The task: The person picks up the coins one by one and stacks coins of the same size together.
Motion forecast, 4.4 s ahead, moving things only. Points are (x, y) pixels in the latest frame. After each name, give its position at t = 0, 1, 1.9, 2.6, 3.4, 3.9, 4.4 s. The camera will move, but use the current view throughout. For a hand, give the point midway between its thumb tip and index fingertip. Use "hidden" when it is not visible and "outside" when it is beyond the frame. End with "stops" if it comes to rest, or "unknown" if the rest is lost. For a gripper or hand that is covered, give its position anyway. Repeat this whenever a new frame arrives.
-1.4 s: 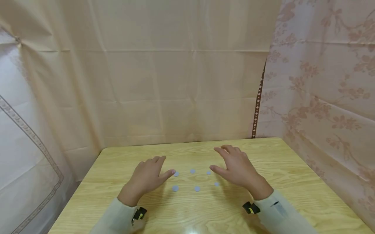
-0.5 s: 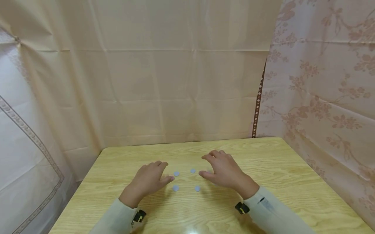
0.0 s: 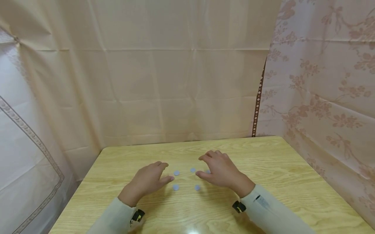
left hand: (172, 172) (173, 176) (173, 182) (174, 183) (174, 186) (174, 187) (174, 190)
right hand: (198, 167) (193, 170) (188, 175) (186, 179) (184, 183) (182, 185) (180, 188)

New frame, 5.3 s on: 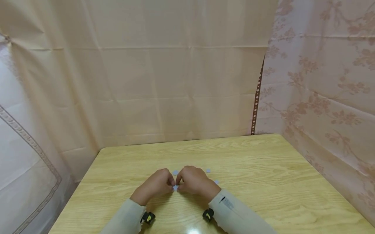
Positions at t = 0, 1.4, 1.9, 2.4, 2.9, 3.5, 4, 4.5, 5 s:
round silver coin: (175, 188) (176, 189) (175, 189) (175, 190) (176, 189) (177, 187) (180, 185) (184, 187) (187, 190)
left hand: (175, 189) (175, 190) (175, 190) (175, 190) (175, 192) (175, 189) (178, 186) (181, 188) (184, 191)
right hand: (177, 188) (178, 189) (178, 188) (178, 189) (179, 190) (180, 186) (182, 183) (187, 186) (191, 189)

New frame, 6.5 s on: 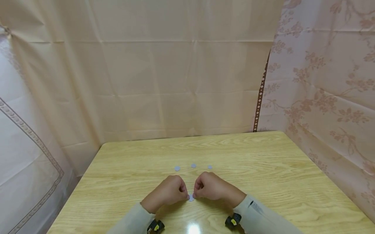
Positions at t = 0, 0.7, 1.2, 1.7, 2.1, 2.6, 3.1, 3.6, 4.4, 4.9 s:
left hand: (187, 199) (189, 193) (185, 186) (179, 178) (180, 176) (181, 170) (181, 166) (180, 167) (179, 173) (179, 171)

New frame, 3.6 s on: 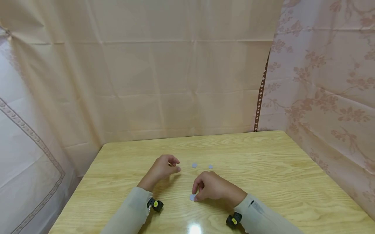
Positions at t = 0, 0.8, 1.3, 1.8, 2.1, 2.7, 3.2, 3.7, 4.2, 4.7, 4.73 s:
left hand: (180, 167) (179, 173) (179, 171) (180, 172) (179, 173) (178, 173) (178, 173) (179, 174) (181, 175) stops

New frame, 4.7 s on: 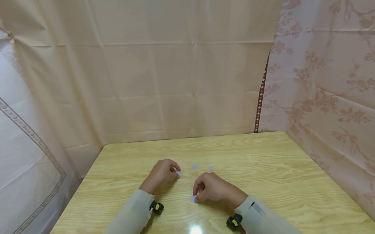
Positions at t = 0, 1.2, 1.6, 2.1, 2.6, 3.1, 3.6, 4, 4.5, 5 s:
round silver coin: (178, 174) (181, 174) (181, 175) (181, 174) (181, 171) (183, 173) (187, 179) (189, 185) (190, 190) (190, 194)
left hand: (180, 174) (184, 174) (183, 175) (183, 174) (183, 171) (184, 174) (188, 180) (189, 186) (190, 191) (191, 195)

